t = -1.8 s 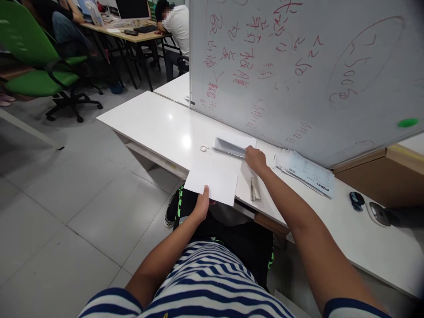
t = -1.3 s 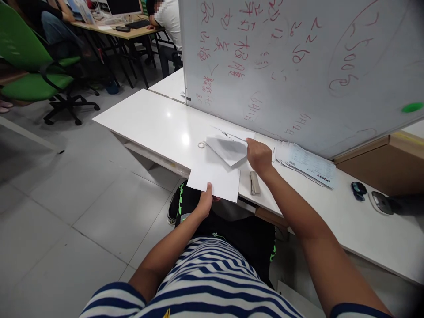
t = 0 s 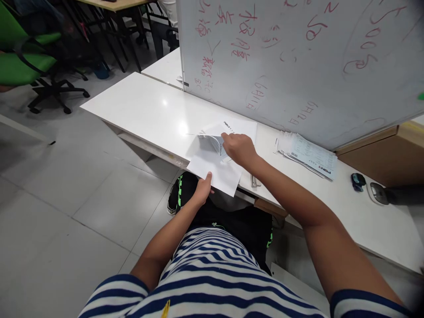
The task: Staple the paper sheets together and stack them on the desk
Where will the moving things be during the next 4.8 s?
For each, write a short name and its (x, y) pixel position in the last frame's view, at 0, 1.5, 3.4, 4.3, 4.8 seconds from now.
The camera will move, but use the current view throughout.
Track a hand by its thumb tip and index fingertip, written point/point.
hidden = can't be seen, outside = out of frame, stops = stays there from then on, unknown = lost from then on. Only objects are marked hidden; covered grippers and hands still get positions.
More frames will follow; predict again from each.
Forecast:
set of plain white paper sheets: (215, 171) (214, 174) (290, 204) (315, 197) (316, 196)
thin white paper sheet: (212, 144) (216, 172) hidden hidden hidden
left hand: (212, 171)/(215, 178) (218, 184)/(219, 187) (288, 205)/(283, 202) (308, 185)/(301, 178) (314, 190)/(311, 186)
right hand: (230, 141)/(226, 141) (223, 192)/(222, 188) (311, 214)/(301, 202) (323, 203)/(324, 198) (318, 203)/(318, 198)

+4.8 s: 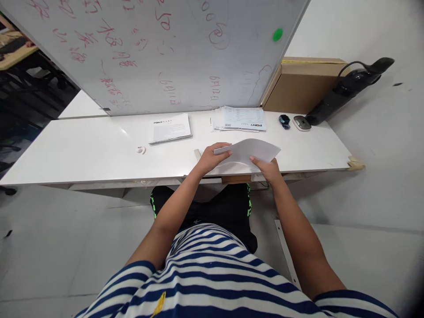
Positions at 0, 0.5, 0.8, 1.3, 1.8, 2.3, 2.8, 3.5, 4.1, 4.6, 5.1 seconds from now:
set of plain white paper sheets: (244, 155) (242, 155) (241, 154) (244, 179) (232, 184) (225, 184) (225, 185) (226, 185) (229, 188) (244, 182) (245, 180)
left hand: (232, 153)/(232, 150) (231, 149)/(234, 146) (227, 146)/(229, 146) (211, 143)/(210, 141) (215, 149)/(212, 149) (215, 149)/(211, 150) (215, 151)/(211, 150) (215, 152)/(212, 153) (201, 140)/(204, 145) (196, 148)/(200, 152) (195, 148)/(197, 155)
right hand: (251, 159)/(254, 155) (245, 158)/(244, 158) (247, 157)/(247, 159) (254, 183)/(253, 181) (243, 185)/(241, 183) (234, 185)/(233, 184) (235, 187)/(234, 186) (236, 187)/(235, 186) (240, 189)/(238, 189) (253, 187)/(252, 186) (256, 182)/(255, 181)

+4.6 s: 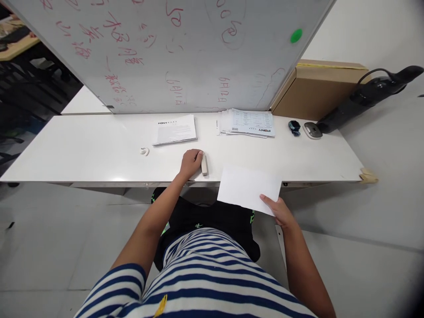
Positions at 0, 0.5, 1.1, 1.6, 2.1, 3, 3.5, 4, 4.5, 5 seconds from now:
set of plain white paper sheets: (249, 188) (250, 186) (259, 116) (255, 122) stops
set of white sheets with PONY letterhead: (175, 129) (175, 129) (175, 129) (175, 129) (175, 129) (181, 131) (193, 116) (193, 119) (193, 121) (190, 118)
left hand: (201, 152)/(205, 156) (200, 152)/(202, 159) (200, 149)/(202, 159) (201, 150)/(200, 162) (202, 151)/(201, 163) (201, 151)/(200, 161) (180, 140)/(180, 139) (169, 139)/(151, 136) (169, 139)/(158, 134) unknown
right hand: (259, 195)/(258, 193) (263, 191)/(261, 189) (267, 121)/(267, 118) (262, 127)/(269, 123) (245, 126)/(252, 108) (196, 135)/(200, 134) (206, 129)/(210, 128) stops

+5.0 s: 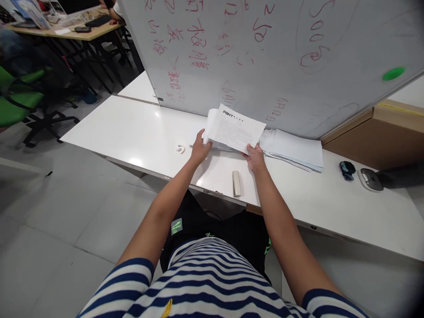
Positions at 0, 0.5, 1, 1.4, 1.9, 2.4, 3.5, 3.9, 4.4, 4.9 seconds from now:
set of white sheets with PONY letterhead: (237, 130) (256, 151) (273, 184) (267, 181) (244, 181) (202, 172) (219, 177) (220, 179) (228, 183) (229, 184)
right hand: (247, 144)/(249, 143) (274, 168)/(272, 164) (287, 197)/(286, 190) (283, 194)/(282, 188) (259, 195)/(260, 187) (215, 190)/(212, 178) (234, 184)/(232, 178) (232, 186)/(232, 181) (239, 190)/(239, 183) (238, 186)/(239, 180)

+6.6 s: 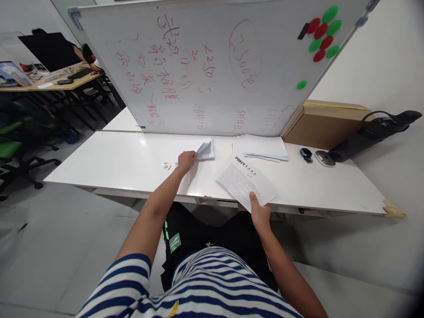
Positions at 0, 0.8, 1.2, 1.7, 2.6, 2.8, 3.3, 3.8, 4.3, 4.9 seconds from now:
set of white sheets with PONY letterhead: (246, 183) (245, 181) (243, 184) (237, 179) (220, 204) (219, 207) (216, 214) (218, 214) (223, 184) (219, 184)
pale blue printed form: (202, 149) (189, 140) (191, 131) (196, 166) (193, 198) (192, 202) (208, 194) hidden hidden hidden
left hand: (195, 155)/(196, 160) (190, 146)/(190, 153) (185, 143)/(187, 147) (197, 180)/(195, 186) (187, 207)/(181, 204) (191, 206)/(189, 203) (202, 210)/(200, 207) (201, 211)/(204, 212) (206, 192)/(204, 186) (204, 184)/(202, 179)
right hand: (251, 192)/(253, 191) (250, 193)/(252, 193) (249, 192)/(251, 192) (244, 191)/(246, 183) (230, 209)/(229, 207) (229, 210)/(229, 207) (228, 215)/(227, 211) (231, 214)/(230, 210) (230, 198)/(234, 189) (231, 191)/(232, 185)

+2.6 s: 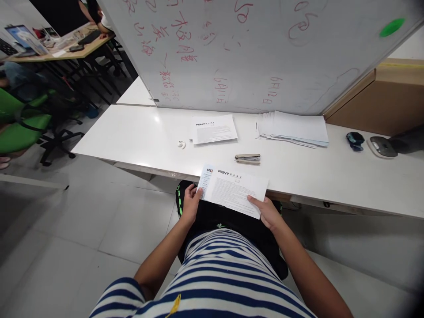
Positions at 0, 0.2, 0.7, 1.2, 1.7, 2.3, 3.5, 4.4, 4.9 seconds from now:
set of white sheets with PONY letterhead: (237, 190) (235, 192) (231, 199) (234, 199) (244, 170) (238, 168) (238, 169) (246, 170) (245, 171)
pale blue printed form: (207, 180) (207, 184) (224, 179) hidden hidden hidden hidden hidden hidden
left hand: (202, 189)/(195, 185) (206, 188)/(203, 185) (217, 194)/(214, 190) (216, 195)/(218, 196) (223, 176)/(222, 170) (221, 168)/(219, 161) (224, 170)/(223, 163) (227, 170)/(228, 167) (226, 168)/(228, 166)
right hand: (248, 196)/(246, 193) (247, 197)/(245, 194) (245, 201)/(243, 197) (249, 201)/(247, 197) (251, 186)/(255, 175) (251, 178)/(252, 171) (249, 178)/(251, 170) (257, 173)/(255, 168) (254, 176)/(253, 170)

